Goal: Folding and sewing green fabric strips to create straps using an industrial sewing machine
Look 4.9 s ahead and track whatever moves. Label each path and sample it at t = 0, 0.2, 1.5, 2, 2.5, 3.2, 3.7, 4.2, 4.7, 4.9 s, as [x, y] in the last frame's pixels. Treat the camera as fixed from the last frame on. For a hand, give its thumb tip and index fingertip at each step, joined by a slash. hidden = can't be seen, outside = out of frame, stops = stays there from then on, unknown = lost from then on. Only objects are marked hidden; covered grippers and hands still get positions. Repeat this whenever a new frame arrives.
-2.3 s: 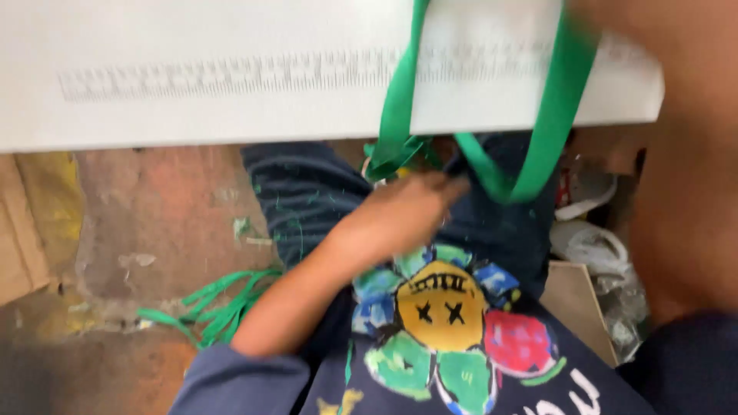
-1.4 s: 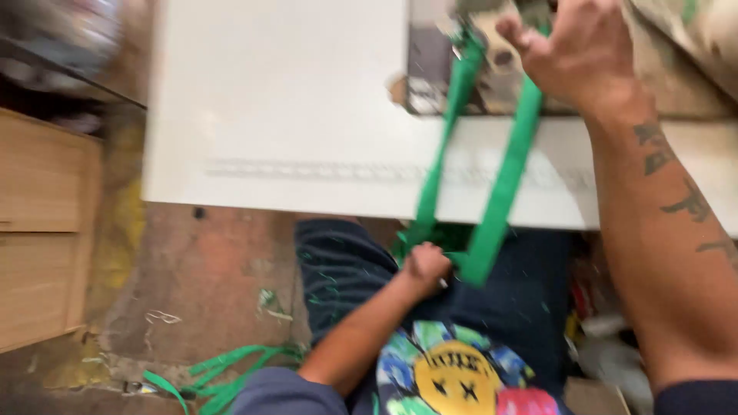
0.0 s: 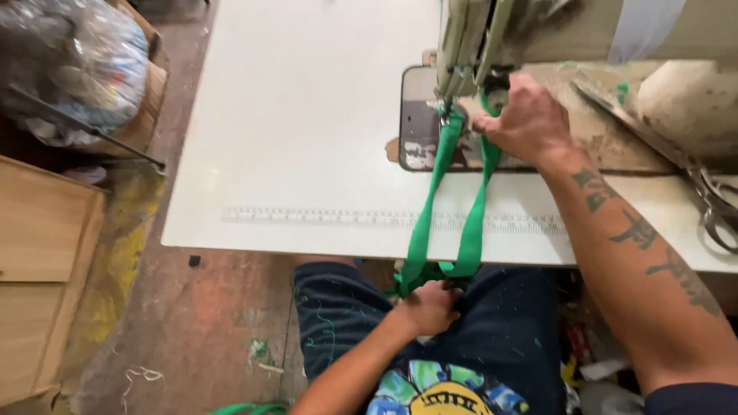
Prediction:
green fabric strip: [422, 231] [422, 232] [424, 218] [432, 207] [449, 193] [451, 178] [450, 180] [452, 174] stops
left hand: [456, 314]/[457, 294] [458, 370]/[468, 350] [378, 184]/[430, 173] [428, 185]/[450, 164] [431, 196]/[458, 163] [428, 207]/[446, 173] [430, 206]/[446, 181] [432, 212]/[448, 174] stops
right hand: [476, 115]/[509, 93] [521, 206]/[526, 181] [412, 306]/[431, 282] [414, 295]/[434, 255] [443, 222]/[474, 211] [444, 198]/[442, 146] [445, 196]/[440, 154] [447, 190]/[443, 153] stops

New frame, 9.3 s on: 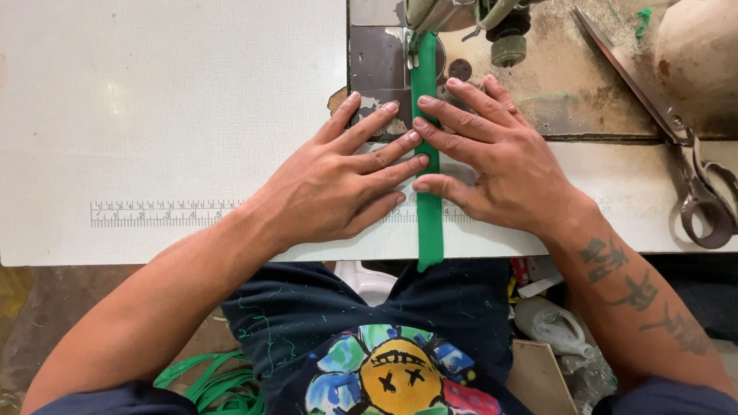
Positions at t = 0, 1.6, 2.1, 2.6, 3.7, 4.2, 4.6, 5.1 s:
right hand: [420, 187]/[413, 125] [422, 137]/[417, 85] [423, 116]/[423, 52] [417, 126]/[415, 89] [412, 152]/[416, 73] [422, 178]/[420, 121] [418, 184]/[413, 125] [418, 186]/[412, 124]

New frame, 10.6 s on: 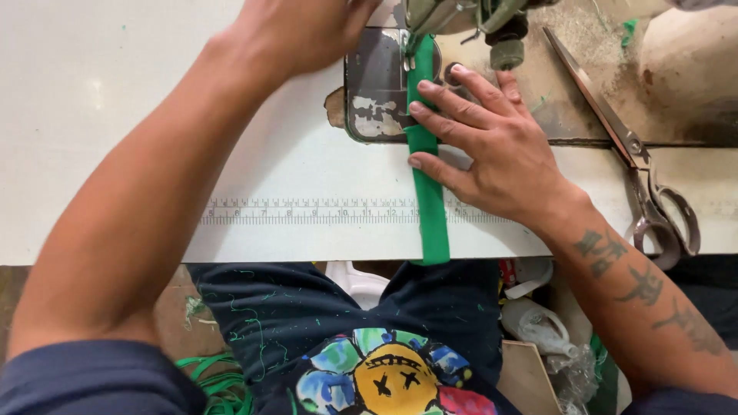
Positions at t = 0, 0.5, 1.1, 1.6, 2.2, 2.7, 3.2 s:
right hand: [415, 162]/[412, 110] [420, 120]/[423, 58] [421, 121]/[416, 84] [419, 108]/[417, 70] [422, 142]/[420, 80] [421, 182]/[417, 129] [421, 178]/[416, 127]

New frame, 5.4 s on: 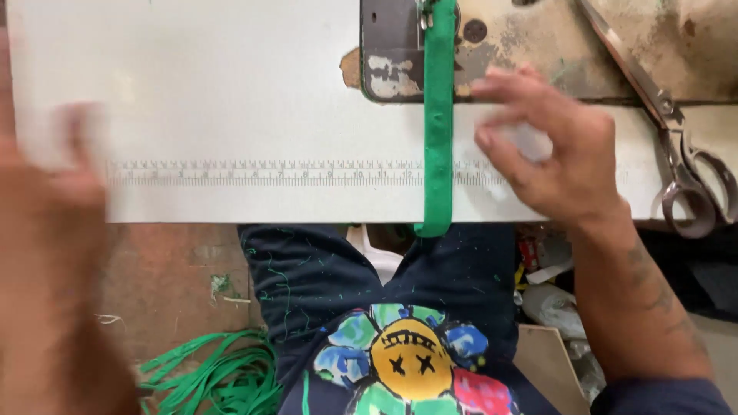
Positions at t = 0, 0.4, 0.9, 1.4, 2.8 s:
green fabric strip: [438, 127] [441, 116] stops
left hand: [174, 108]/[131, 55] [422, 192]/[442, 152] [427, 194]/[440, 141] [427, 195]/[438, 139] [428, 190]/[436, 135]
right hand: [470, 141]/[476, 126] [432, 181]/[431, 108] [432, 162]/[431, 102] [433, 158]/[431, 101] [433, 153]/[428, 96]

